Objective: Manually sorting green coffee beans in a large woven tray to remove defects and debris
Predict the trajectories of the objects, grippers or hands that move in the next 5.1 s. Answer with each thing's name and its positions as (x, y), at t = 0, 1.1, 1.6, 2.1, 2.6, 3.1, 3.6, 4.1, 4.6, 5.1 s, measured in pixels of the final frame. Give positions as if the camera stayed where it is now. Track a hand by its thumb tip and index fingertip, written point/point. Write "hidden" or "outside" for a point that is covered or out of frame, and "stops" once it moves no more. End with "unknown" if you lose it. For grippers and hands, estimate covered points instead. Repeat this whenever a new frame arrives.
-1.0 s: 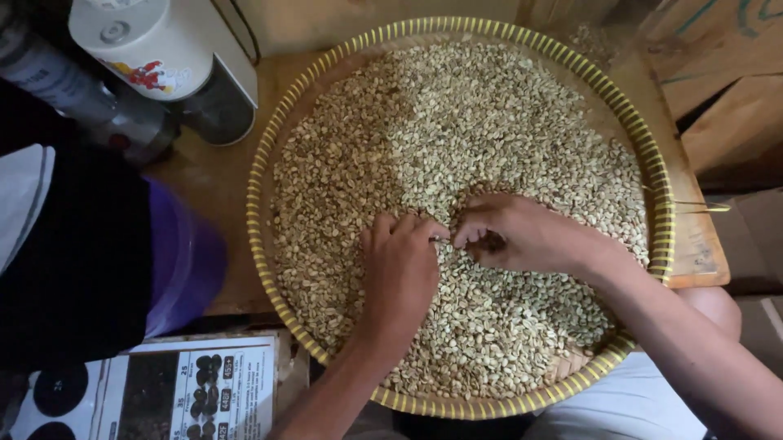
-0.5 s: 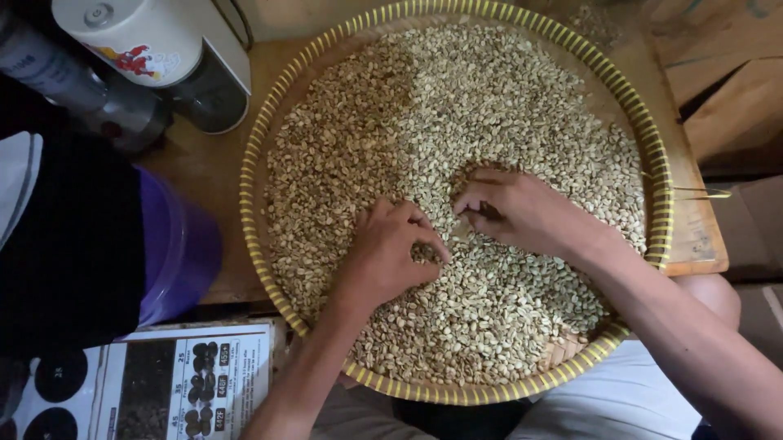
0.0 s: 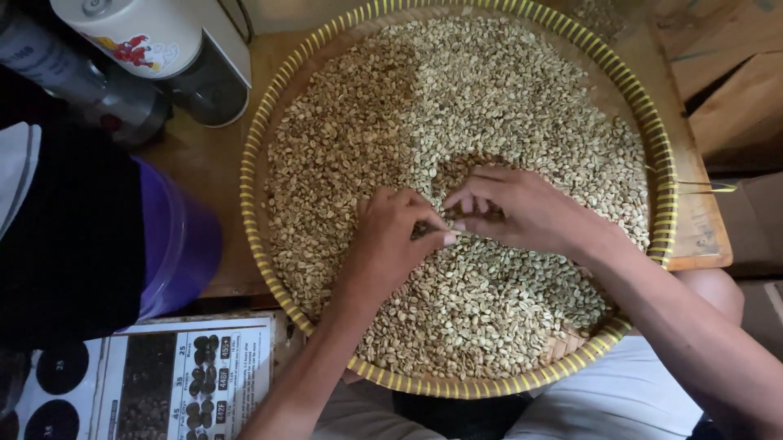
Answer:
small bunch of defective coffee beans: hidden hidden hidden (422, 198) (411, 198) (439, 213) hidden hidden hidden hidden
left hand: (441, 240)/(440, 235) (436, 219)/(463, 193) (457, 261)/(451, 220) (421, 203)/(432, 196) (418, 201)/(427, 182) (429, 218)/(440, 210) (429, 221)/(431, 218) (438, 232)/(440, 227) (462, 259)/(454, 250) (462, 254)/(464, 247)
right hand: (469, 222)/(460, 209) (479, 164)/(483, 159) (498, 170)/(475, 160) (476, 224)/(454, 233) (494, 172)/(462, 168) (478, 233)/(458, 238) (489, 250)/(472, 234) (494, 267)/(479, 249) (484, 221)/(481, 207) (490, 209)/(484, 197)

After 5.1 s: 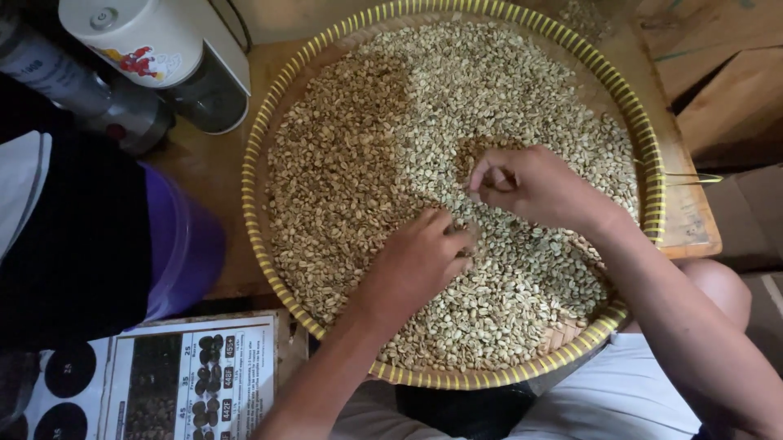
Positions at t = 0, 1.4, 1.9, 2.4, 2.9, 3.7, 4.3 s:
left hand: (461, 249)/(463, 242) (415, 226)/(421, 219) (416, 222)/(422, 219) (417, 223)/(420, 218) (419, 224)/(419, 218) (428, 221)/(428, 214) (410, 214)/(436, 192)
right hand: (488, 204)/(482, 192) (467, 227)/(450, 226) (466, 238)/(450, 236) (462, 239)/(448, 232) (458, 241)/(444, 238) (493, 166)/(466, 167) (486, 179)/(477, 181)

